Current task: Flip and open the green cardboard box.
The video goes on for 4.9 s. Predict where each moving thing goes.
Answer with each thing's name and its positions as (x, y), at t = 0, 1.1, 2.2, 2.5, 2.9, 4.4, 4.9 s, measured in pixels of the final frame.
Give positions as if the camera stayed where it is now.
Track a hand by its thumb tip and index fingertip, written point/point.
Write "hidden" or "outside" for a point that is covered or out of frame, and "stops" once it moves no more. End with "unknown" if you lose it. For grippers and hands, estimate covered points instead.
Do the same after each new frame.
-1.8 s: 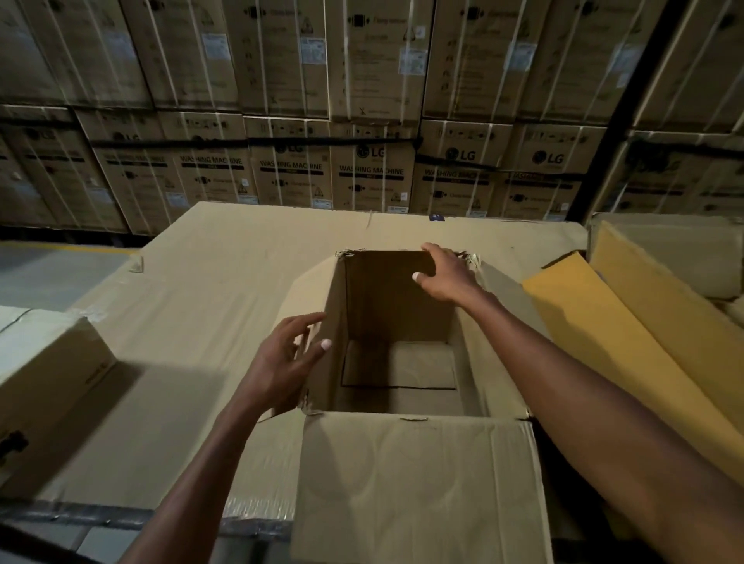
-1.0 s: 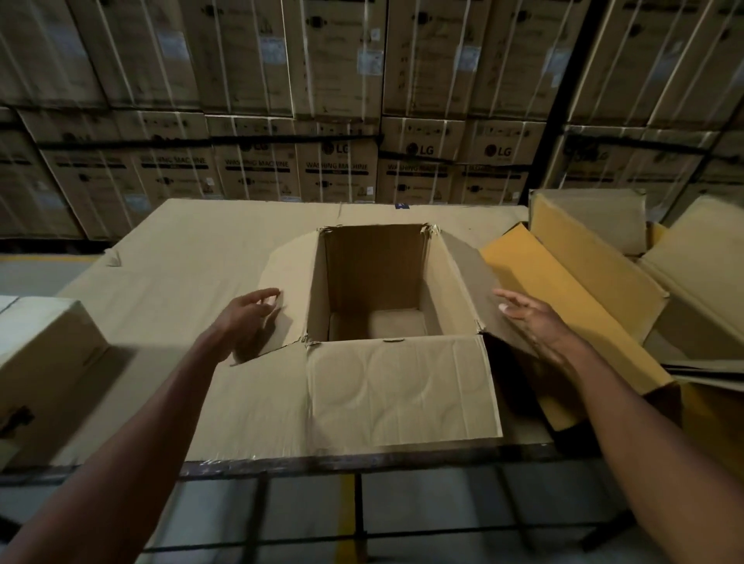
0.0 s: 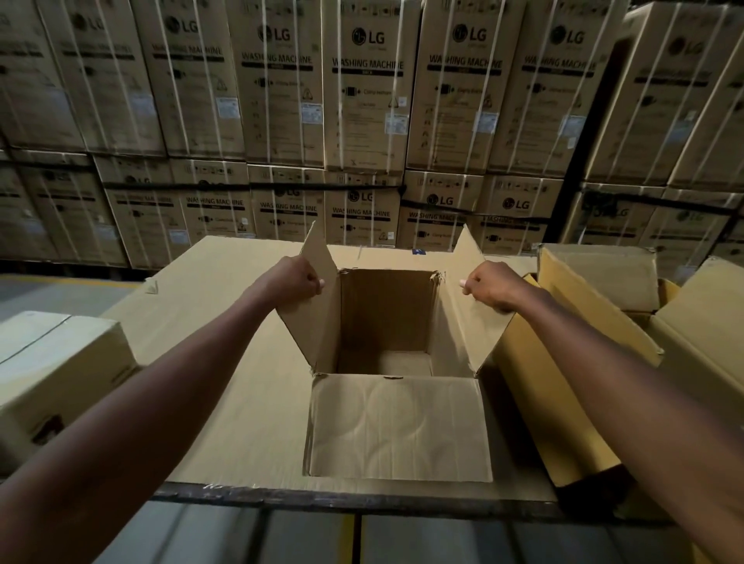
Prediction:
open cardboard box with ring-marked flap: (391, 347) (424, 374) outside outside outside outside outside
left hand: (322, 283)/(315, 293) (308, 267)/(302, 276) outside outside outside (687, 240)/(683, 243) (663, 267)/(655, 272)
right hand: (461, 281)/(474, 296) (539, 279)/(555, 302) outside outside outside outside outside

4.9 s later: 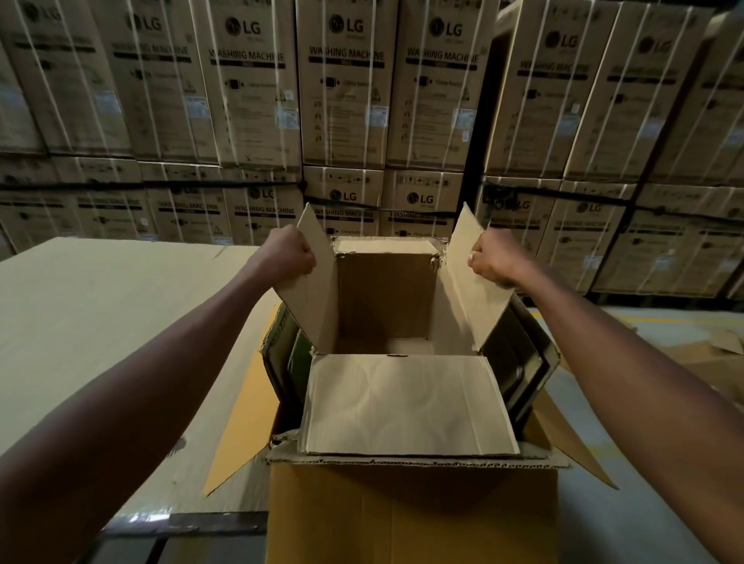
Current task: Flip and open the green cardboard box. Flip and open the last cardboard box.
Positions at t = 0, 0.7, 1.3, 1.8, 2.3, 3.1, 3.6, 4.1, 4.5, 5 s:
left hand: (312, 257)/(309, 263) (291, 269)/(286, 279) (283, 293)/(282, 295) (311, 293)/(307, 290) (155, 405)/(163, 388) outside outside outside outside outside
right hand: (473, 259)/(474, 267) (499, 280)/(500, 286) (508, 297)/(506, 312) (456, 289)/(455, 292) (248, 360)/(241, 357) outside outside outside outside outside

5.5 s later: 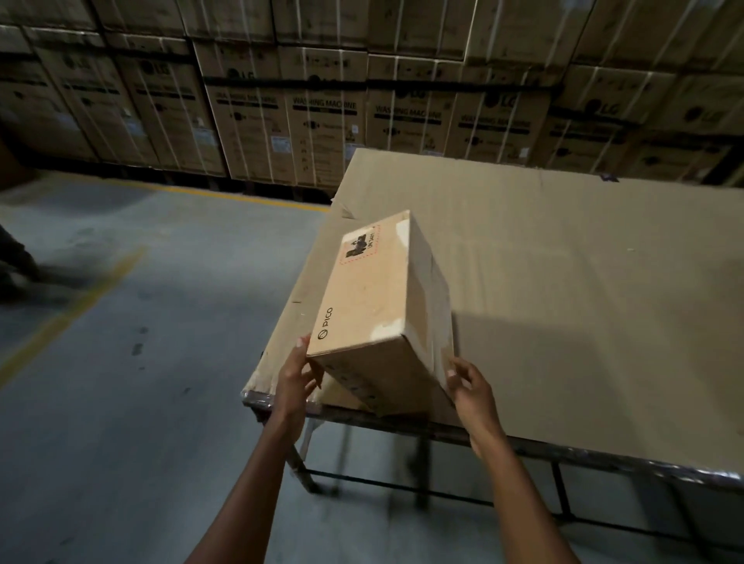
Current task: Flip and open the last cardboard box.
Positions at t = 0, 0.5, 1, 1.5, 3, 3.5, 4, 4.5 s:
small Pico cardboard box: (384, 312) (430, 323) (462, 326) (495, 337) (512, 348) (524, 352) (511, 365) (506, 356)
left hand: (304, 338)/(318, 331) (379, 354)/(391, 346) (452, 366)/(446, 341) (546, 398)/(534, 362) (509, 358)/(471, 337) (489, 332)/(497, 347) (519, 427)/(506, 395) (505, 423)/(497, 401)
right hand: (449, 372)/(451, 359) (509, 338)/(487, 332) (559, 369)/(558, 361) (615, 407)/(594, 411) (618, 383)/(615, 372) (692, 367)/(650, 381) (596, 437)/(588, 405) (583, 440)/(590, 416)

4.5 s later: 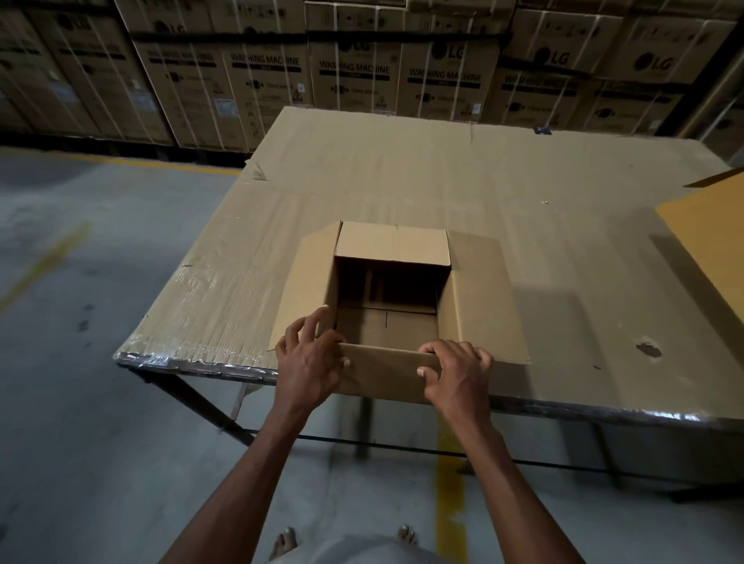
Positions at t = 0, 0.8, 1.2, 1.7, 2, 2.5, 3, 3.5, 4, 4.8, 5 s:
small Pico cardboard box: (389, 308) (388, 311) (387, 288) (385, 301) (386, 299) (387, 295) (390, 298) (387, 297) (430, 312) outside outside
left hand: (348, 368)/(342, 348) (376, 289)/(368, 281) (379, 240)/(367, 207) (376, 247)/(375, 217) (377, 244)/(375, 217) (305, 274)/(318, 261) (302, 252)/(308, 249) (332, 264)/(324, 275) (377, 251)/(362, 270) outside outside
right hand: (418, 379)/(422, 356) (390, 306)/(401, 276) (396, 252)/(416, 217) (406, 239)/(409, 221) (403, 248)/(410, 220) (473, 287)/(465, 270) (498, 288)/(489, 272) (453, 262)/(452, 268) (526, 298)/(530, 324) outside outside

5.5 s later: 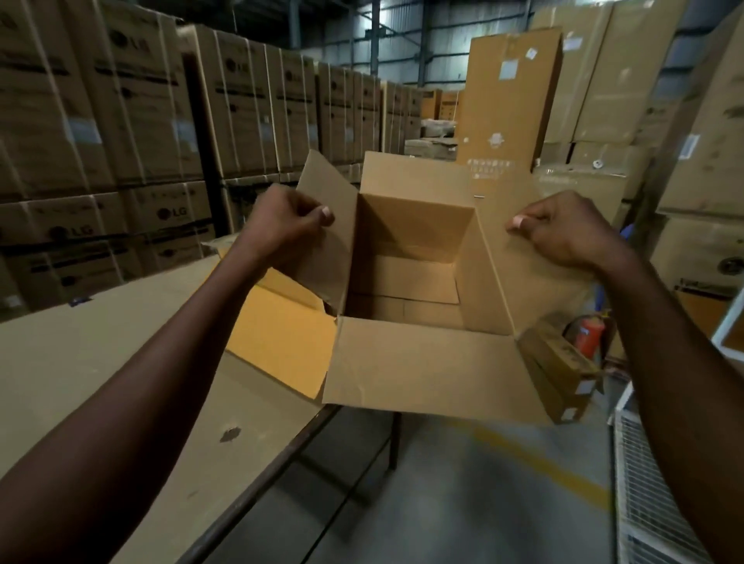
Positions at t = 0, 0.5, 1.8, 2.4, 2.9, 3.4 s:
small Pico cardboard box: (416, 279) (375, 197) (330, 205) (329, 232) (325, 252) (320, 259)
left hand: (327, 207)/(327, 214) (310, 144)/(306, 146) (291, 165)/(282, 173) (292, 209)/(294, 213) (297, 247)/(303, 247) (302, 266)/(305, 265)
right hand: (512, 217)/(507, 221) (435, 145)/(436, 155) (347, 172)/(348, 178) (337, 196)/(340, 204) (333, 233)/(341, 235) (335, 249)/(337, 249)

